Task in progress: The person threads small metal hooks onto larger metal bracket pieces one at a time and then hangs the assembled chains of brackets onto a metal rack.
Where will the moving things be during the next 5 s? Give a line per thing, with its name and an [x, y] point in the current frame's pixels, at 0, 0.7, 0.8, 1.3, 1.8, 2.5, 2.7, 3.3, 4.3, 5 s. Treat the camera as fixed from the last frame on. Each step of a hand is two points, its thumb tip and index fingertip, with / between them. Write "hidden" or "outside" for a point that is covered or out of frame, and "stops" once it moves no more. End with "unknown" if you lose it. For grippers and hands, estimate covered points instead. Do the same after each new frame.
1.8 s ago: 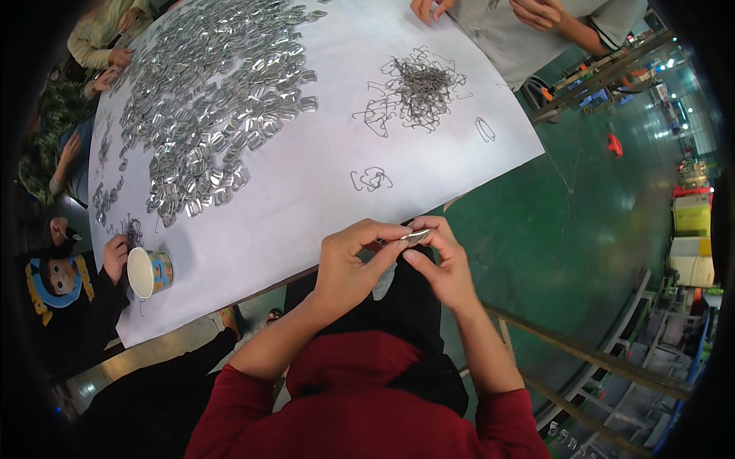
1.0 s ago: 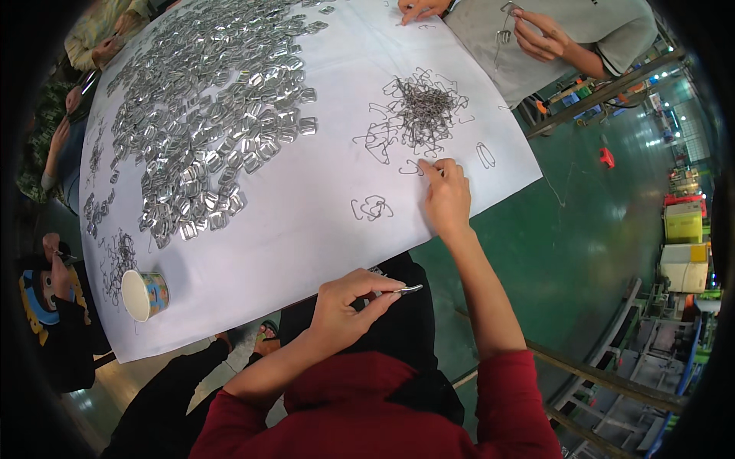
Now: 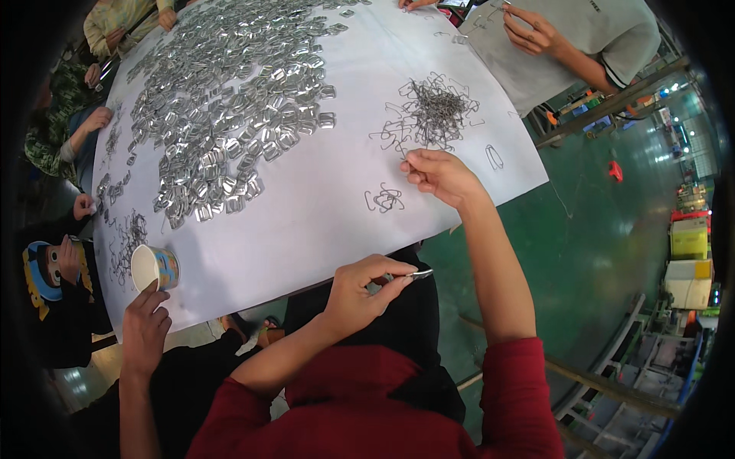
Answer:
chain of metal brackets: [413, 275] [418, 266] [417, 267] [416, 262] [404, 251] [408, 253] [413, 244] [423, 253] [409, 277] [398, 272]
small wire hook: [403, 154] [461, 195] [451, 188] [459, 184] [444, 179] [438, 174] [445, 171] [451, 246] [447, 274] [419, 265]
silver metal bracket: hidden hidden hidden hidden hidden hidden hidden hidden [243, 170] [380, 212]
left hand: [402, 280]/[410, 270] [408, 271]/[413, 261] [407, 272]/[413, 262] [410, 268]/[416, 258] [400, 256]/[406, 248] [398, 258]/[405, 250] [405, 251]/[409, 243] [416, 264]/[420, 254] [252, 169]/[246, 162] [379, 215]/[379, 201]
right hand: [407, 158]/[404, 165] [464, 197]/[458, 196] [457, 192]/[452, 191] [462, 190]/[459, 188] [454, 186]/[451, 175] [443, 191]/[441, 178] [451, 180]/[451, 174] [466, 247]/[466, 240] [442, 278]/[447, 273] [416, 270]/[422, 263]

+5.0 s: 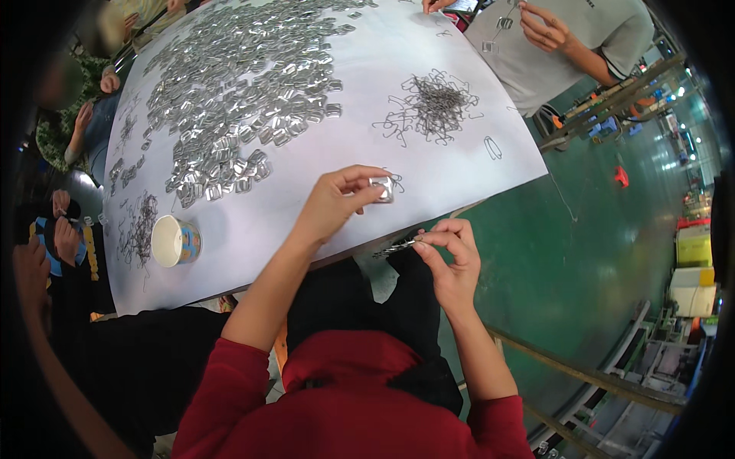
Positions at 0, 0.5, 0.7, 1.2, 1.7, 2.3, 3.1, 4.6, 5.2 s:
chain of metal brackets: [397, 247] [408, 234] [418, 224] [403, 237] [409, 239] [402, 238] [403, 232] [418, 231] [400, 241]
silver metal bracket: [381, 189] [425, 217] [425, 217] [424, 234] [428, 237] [428, 233] [428, 228] hidden hidden
small wire hook: hidden hidden hidden [390, 130] [403, 131] [441, 223] [445, 222] hidden hidden
left hand: [380, 192]/[381, 180] [415, 218]/[413, 213] [414, 223]/[413, 216] [411, 240]/[411, 232] [414, 243]/[414, 238] [416, 241]/[416, 234] [349, 189]/[347, 174] [408, 238]/[407, 231] [406, 247]/[405, 242]
right hand: [416, 246]/[421, 239] [416, 238]/[422, 231] [414, 238]/[422, 231] [398, 130]/[401, 128] [404, 135]/[407, 136] [440, 229]/[443, 226] [445, 228]/[448, 227] [445, 166]/[443, 169] [412, 134]/[413, 128]

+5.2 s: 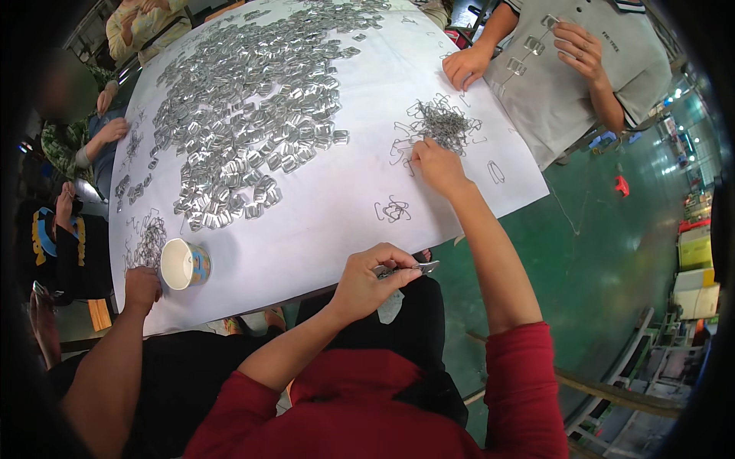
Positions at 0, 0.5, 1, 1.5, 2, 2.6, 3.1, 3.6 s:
silver metal bracket: [428, 266] [431, 268] [431, 264] [444, 269] hidden hidden hidden hidden
small wire hook: hidden [430, 175] [447, 253] [462, 265] [441, 267] hidden hidden hidden
silver metal bracket: hidden hidden hidden [267, 198] [305, 187] [435, 246] [433, 256] [430, 261]
left hand: [414, 275]/[412, 270] [416, 277]/[414, 272] [423, 273]/[419, 267] [273, 195]/[262, 189] [306, 195]/[302, 186] [425, 251]/[427, 236] [423, 262]/[428, 248] [413, 262]/[420, 253]
right hand: [418, 161]/[418, 155] [434, 180]/[432, 180] [444, 265]/[446, 260] [461, 273]/[462, 269] [450, 271]/[448, 264] [435, 265]/[447, 259] [440, 193]/[439, 191] [437, 186]/[439, 184]

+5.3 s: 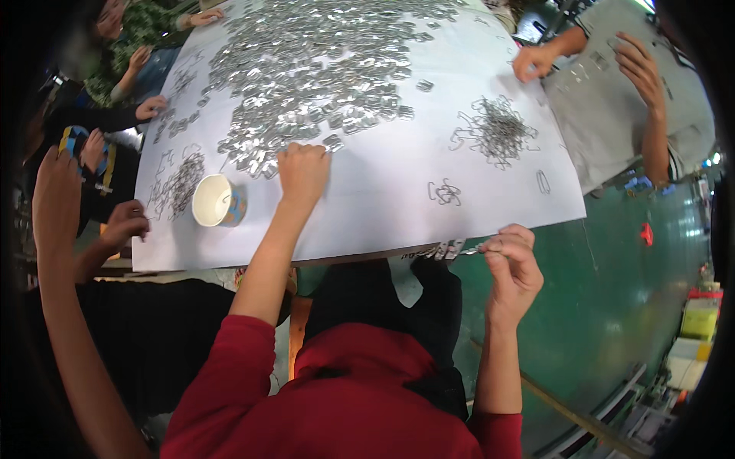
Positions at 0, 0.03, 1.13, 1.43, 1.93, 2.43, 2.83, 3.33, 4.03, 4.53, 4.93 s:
chain of metal brackets: [446, 250] [448, 250] [473, 239] [479, 230] [467, 251] [468, 245] [478, 243] [472, 244] [460, 247] [467, 255] [473, 255]
silver metal bracket: [331, 143] [333, 143] [504, 219] [492, 231] [486, 253] [482, 246] [490, 243] [492, 244] [499, 249] [500, 254] hidden
small wire hook: hidden hidden hidden hidden [446, 138] [511, 167] [511, 240] [509, 235] [519, 249] [519, 254] hidden
silver metal bracket: hidden hidden hidden hidden hidden hidden hidden hidden hidden [315, 153] [509, 222]
left hand: [334, 156]/[325, 152] [336, 155]/[326, 153] [486, 221]/[496, 214] [472, 233]/[482, 226] [466, 254]/[476, 250] [465, 251]/[473, 243] [474, 250]/[481, 244] [475, 250]/[478, 244] [446, 222]/[451, 205] [323, 155]/[320, 149] [499, 221]/[499, 217]
right hand: [487, 251]/[494, 247] [484, 249]/[491, 245] [481, 235]/[511, 238] [521, 211]/[520, 198] [445, 144]/[457, 144] [514, 180]/[509, 178] [504, 254]/[507, 252] [503, 251]/[509, 250] [511, 255]/[515, 250] [510, 257]/[515, 253] [491, 252]/[497, 246]

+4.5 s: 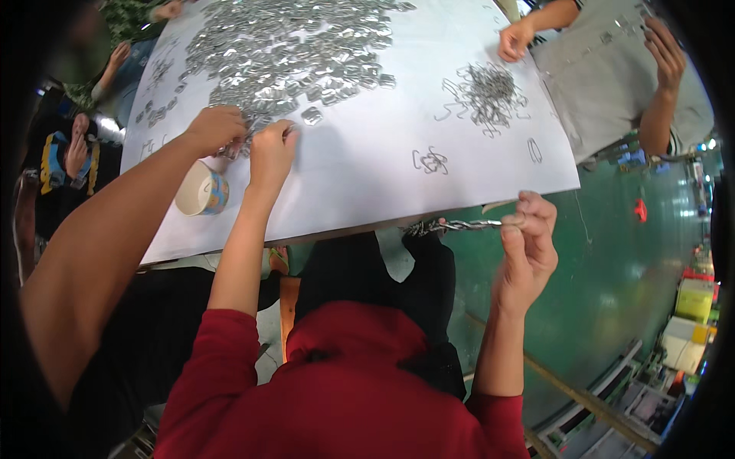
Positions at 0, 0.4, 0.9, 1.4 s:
chain of metal brackets: [450, 226] [457, 225] [472, 213] [469, 227]
silver metal bracket: [287, 130] [495, 188] [485, 212] [482, 229]
left hand: [296, 131]/[292, 125] [484, 188]/[484, 183] [469, 211]/[472, 205] [469, 231]/[474, 222]
right hand: [498, 227]/[504, 222] [478, 222]/[484, 215] [474, 224]/[477, 206] [487, 132]/[489, 130]

